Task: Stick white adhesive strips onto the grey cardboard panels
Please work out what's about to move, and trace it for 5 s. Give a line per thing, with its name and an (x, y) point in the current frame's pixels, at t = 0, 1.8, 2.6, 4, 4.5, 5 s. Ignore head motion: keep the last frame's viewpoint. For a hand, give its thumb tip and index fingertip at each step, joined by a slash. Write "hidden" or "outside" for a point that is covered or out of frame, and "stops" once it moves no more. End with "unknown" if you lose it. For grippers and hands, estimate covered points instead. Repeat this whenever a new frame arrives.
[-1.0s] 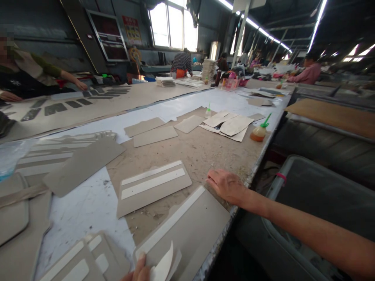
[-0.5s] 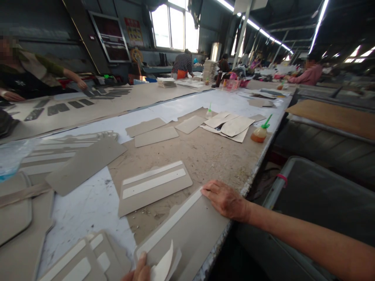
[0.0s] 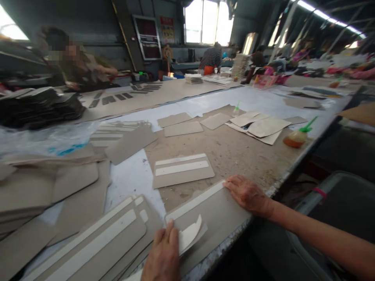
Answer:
bundle of white adhesive strips: hidden (184, 234) outside outside outside outside
wide white adhesive strip: hidden hidden hidden (216, 280) outside (198, 237)
right hand: (230, 188)/(223, 186) (225, 192)/(218, 184) outside outside (244, 254)/outside (204, 234)/(211, 240)

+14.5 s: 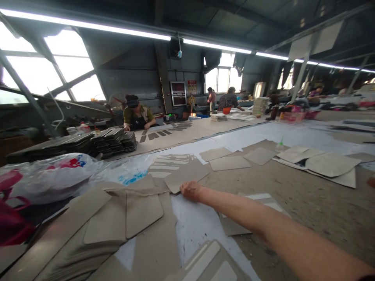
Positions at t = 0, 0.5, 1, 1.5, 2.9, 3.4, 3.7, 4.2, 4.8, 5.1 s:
grey cardboard panel: (186, 176) (214, 162) outside outside outside outside outside outside outside outside
narrow white adhesive strip: hidden hidden hidden hidden outside outside outside outside outside (362, 267)
right hand: (183, 196)/(182, 191) (222, 157)/(218, 157) outside unknown

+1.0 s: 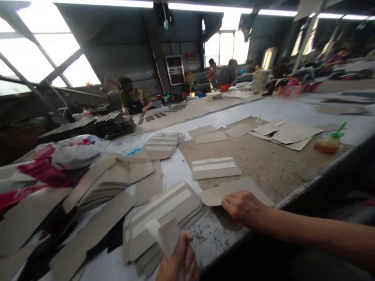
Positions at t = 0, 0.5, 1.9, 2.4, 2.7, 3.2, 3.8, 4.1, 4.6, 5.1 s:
bundle of white adhesive strips: (169, 237) (206, 257) hidden hidden hidden (211, 219) (228, 235) (228, 229) (224, 222) (224, 221)
grey cardboard panel: (236, 193) (238, 201) (238, 201) (238, 201) (238, 201) (234, 201) (241, 203) (237, 204) stops
narrow white adhesive strip: hidden hidden (239, 218) (250, 213) (307, 205) (277, 203) (304, 211) (249, 185) (222, 198) (219, 198)
left hand: (186, 234)/(191, 245) (228, 267)/(231, 273) unknown
right hand: (230, 203)/(228, 209) (208, 228)/(209, 236) (246, 206)/(242, 218) (257, 203)/(257, 213) (282, 173)/(286, 183) (266, 201)/(272, 201) (280, 183)/(282, 191) (245, 179)/(248, 183) (213, 196)/(215, 199) (215, 196)/(215, 199)

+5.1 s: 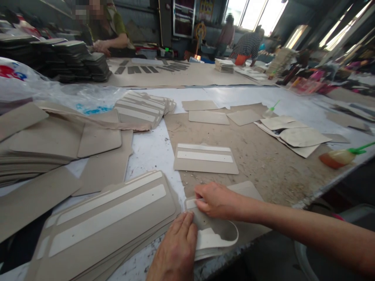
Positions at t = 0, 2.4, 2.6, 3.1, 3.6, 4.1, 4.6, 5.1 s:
bundle of white adhesive strips: (206, 244) hidden hidden hidden hidden (190, 221) outside outside
narrow white adhesive strip: (205, 201) (218, 195) (221, 194) (225, 197) stops
right hand: (201, 202)/(200, 204) (240, 186)/(245, 183) (247, 184)/(249, 185) (256, 173)/(261, 175) (229, 169)/(228, 153) (216, 178)/(211, 163) (211, 228)/(202, 236) outside

